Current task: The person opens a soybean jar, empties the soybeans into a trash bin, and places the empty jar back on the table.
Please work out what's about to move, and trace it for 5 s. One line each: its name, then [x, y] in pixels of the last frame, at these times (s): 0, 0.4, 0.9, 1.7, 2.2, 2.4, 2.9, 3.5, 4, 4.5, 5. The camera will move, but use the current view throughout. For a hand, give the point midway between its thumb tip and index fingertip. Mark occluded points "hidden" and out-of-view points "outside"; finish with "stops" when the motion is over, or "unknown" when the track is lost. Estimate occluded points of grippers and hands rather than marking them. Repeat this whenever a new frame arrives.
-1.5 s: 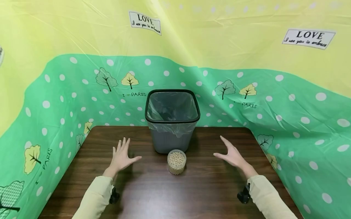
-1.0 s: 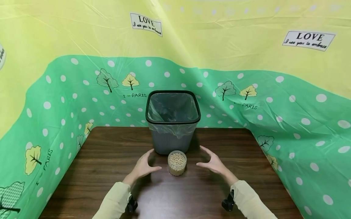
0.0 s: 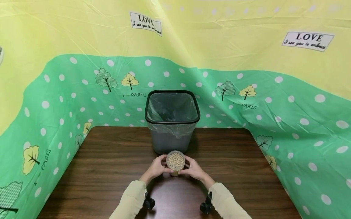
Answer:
clear plastic jar: [175, 164] [173, 162] [173, 155] [176, 155] [178, 157] [178, 158] [178, 159] [179, 157] stops
round translucent jar lid: [175, 161] [173, 158] [172, 152] [174, 154] [173, 156] [173, 157] [174, 158] [175, 156] [175, 154] stops
left hand: [177, 165] [175, 164] [174, 158] [175, 158] [173, 155] [173, 158] [175, 160] [175, 157] [175, 157] [176, 155] [174, 153]
right hand: [184, 164] [181, 162] [181, 155] [182, 157] [182, 159] [182, 160] [182, 160] [184, 158] [184, 156] stops

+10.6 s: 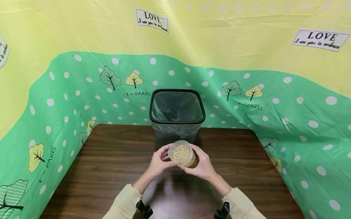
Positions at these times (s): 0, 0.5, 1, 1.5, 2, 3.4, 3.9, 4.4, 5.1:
clear plastic jar: [184, 156] [186, 158] [193, 159] [194, 160] [195, 160] [200, 156] [202, 154] [213, 141] [217, 109]
round translucent jar lid: [180, 153] [170, 148] [148, 155] [138, 163] [139, 166] stops
left hand: [180, 154] [171, 151] [148, 157] [140, 164] [141, 170] [147, 141] [158, 115] stops
right hand: [190, 157] [192, 159] [200, 161] [201, 161] [202, 161] [207, 157] [209, 154] [221, 142] [224, 110]

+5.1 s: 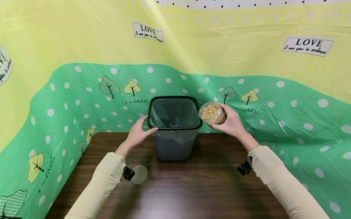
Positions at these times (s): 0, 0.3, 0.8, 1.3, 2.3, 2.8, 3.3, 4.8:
clear plastic jar: [212, 114] [209, 110] [205, 108] [206, 106] [204, 105] [203, 105] [199, 105] [191, 100]
right hand: [220, 114] [217, 110] [213, 108] [213, 107] [211, 107] [210, 107] [206, 107] [198, 102]

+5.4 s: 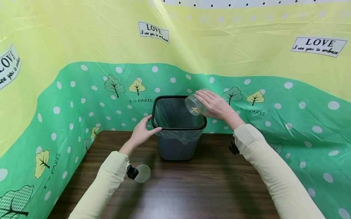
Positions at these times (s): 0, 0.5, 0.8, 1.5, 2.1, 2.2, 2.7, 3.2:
clear plastic jar: [196, 103] [195, 104] [195, 101] [199, 104] [227, 113] [230, 121] [230, 154] [222, 161]
right hand: [203, 104] [202, 105] [203, 101] [207, 104] [235, 115] [238, 123] [238, 154] [230, 162]

